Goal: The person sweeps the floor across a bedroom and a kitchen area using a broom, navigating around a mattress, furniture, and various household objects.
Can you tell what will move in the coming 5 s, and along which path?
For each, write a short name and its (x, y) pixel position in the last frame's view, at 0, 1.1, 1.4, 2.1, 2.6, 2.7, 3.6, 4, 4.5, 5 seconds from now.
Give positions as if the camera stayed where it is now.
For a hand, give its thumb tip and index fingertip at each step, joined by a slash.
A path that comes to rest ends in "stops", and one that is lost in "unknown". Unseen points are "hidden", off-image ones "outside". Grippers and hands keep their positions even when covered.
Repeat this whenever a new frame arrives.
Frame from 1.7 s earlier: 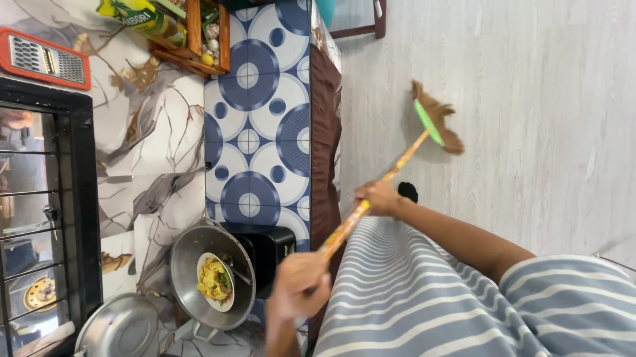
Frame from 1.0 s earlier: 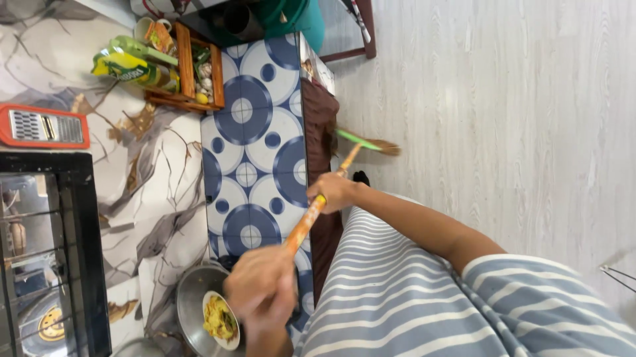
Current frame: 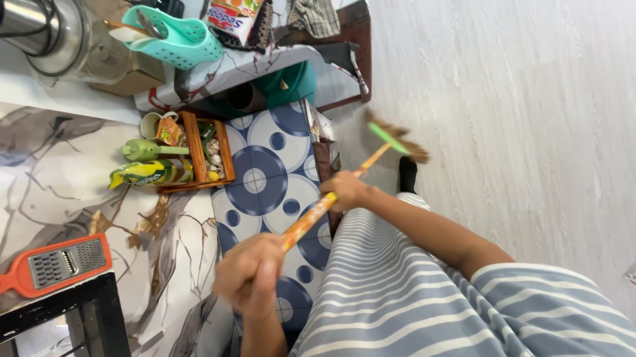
broom with orange handle and green head: (356, 175) (329, 64) (416, 61) outside outside outside outside outside outside outside
white marble-patterned tablecloth: (253, 60) (253, 60) (253, 60) (253, 60) (253, 60) (253, 60) (253, 60) outside outside (316, 6)
left hand: (268, 264)/(266, 278) (269, 96)/(260, 101) (377, 73)/(365, 84) outside outside outside outside outside outside outside
right hand: (329, 203)/(327, 197) (305, 145)/(302, 138) (381, 124)/(382, 116) (443, 16)/(448, 12) outside outside outside outside outside outside

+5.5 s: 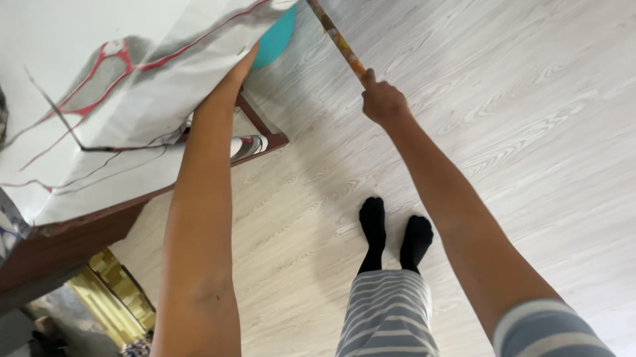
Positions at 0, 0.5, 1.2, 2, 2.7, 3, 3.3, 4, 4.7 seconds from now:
broom with orange handle and green head: (335, 36) (402, 51) (432, 65) (398, 55) (398, 79) (451, 119) (455, 51) (402, 92) (481, 269)
white marble-patterned tablecloth: (119, 74) (126, 63) (122, 73) (134, 100) (144, 101) (148, 101) (142, 88) (163, 52) outside
left hand: (253, 30)/(238, 28) (258, 18)/(242, 21) (260, 16)/(246, 13) (264, 63)/(260, 59) unknown
right hand: (365, 95)/(373, 68) (452, 137)/(458, 107) (458, 144)/(465, 116) (419, 104)/(427, 86) (426, 139)/(433, 125) (488, 235)/(502, 216) (461, 123)/(465, 117) (421, 182)/(428, 152) outside

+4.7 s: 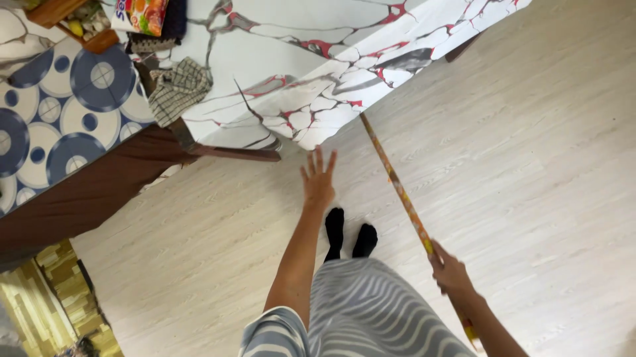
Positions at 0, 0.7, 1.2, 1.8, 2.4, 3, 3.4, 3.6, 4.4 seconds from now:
broom with orange handle and green head: (396, 183) (366, 202) (410, 113) (379, 157) (273, 222) (223, 224) (152, 225) (253, 247) (345, 169)
left hand: (325, 185)/(336, 151) (390, 291)/(378, 290) (428, 215)/(420, 216) (374, 312)/(357, 313) (159, 322)/(136, 329) (121, 257)/(117, 260) (18, 305)/(13, 304) (150, 283)/(150, 286) (288, 190)/(280, 196)
right hand: (428, 252)/(430, 238) (371, 218)/(362, 201) (392, 147)/(395, 136) (349, 168)/(359, 179) (258, 219)/(267, 225) (222, 225)/(229, 225) (157, 232)/(167, 233) (242, 244)/(250, 244) (323, 167)/(331, 175)

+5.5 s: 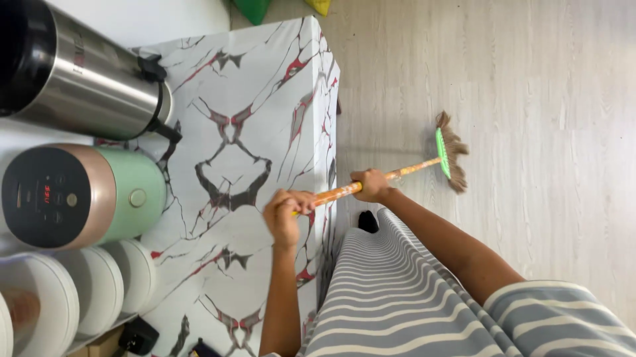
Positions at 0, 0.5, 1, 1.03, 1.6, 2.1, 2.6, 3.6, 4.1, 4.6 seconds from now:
broom with orange handle and green head: (390, 177) (365, 128) outside outside outside outside outside outside outside outside
left hand: (290, 201)/(294, 210) (331, 138)/(333, 145) outside outside outside outside outside outside outside outside
right hand: (349, 188)/(352, 184) (345, 144)/(352, 142) (317, 22)/(329, 20) (316, 10)/(327, 8) outside outside outside outside outside outside

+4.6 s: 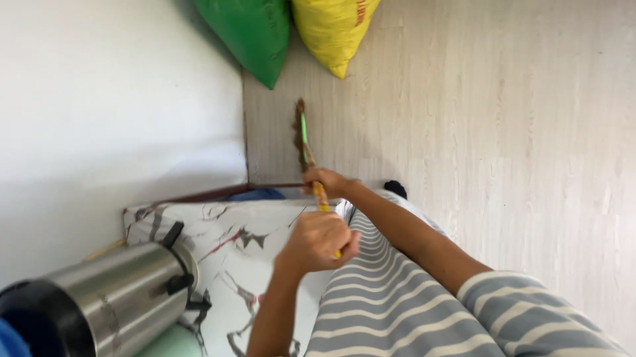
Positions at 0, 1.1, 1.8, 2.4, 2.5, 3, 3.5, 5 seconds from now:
broom with orange handle and green head: (313, 175) outside outside outside outside outside outside outside
left hand: (350, 233)/(331, 246) outside outside outside outside unknown
right hand: (302, 192)/(312, 188) (432, 39)/(447, 35) outside outside outside outside outside outside

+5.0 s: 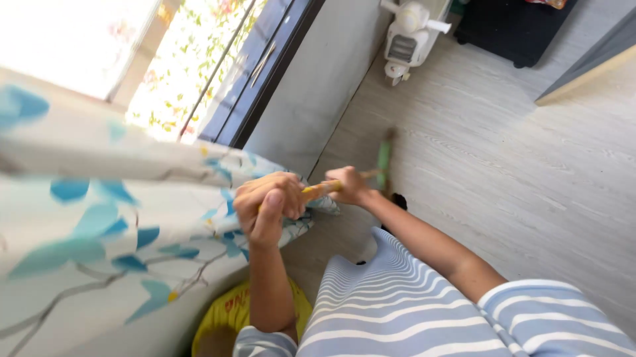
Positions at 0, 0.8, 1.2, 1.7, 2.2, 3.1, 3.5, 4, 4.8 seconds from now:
broom with orange handle and green head: (350, 180) (458, 85) (481, 68) outside outside outside outside outside outside
left hand: (289, 194)/(298, 209) (375, 7)/(390, 41) (477, 7)/(465, 27) outside outside outside outside outside outside
right hand: (332, 187)/(338, 185) (396, 115)/(405, 116) (434, 96)/(442, 102) outside outside outside outside outside (599, 28)/(594, 39)

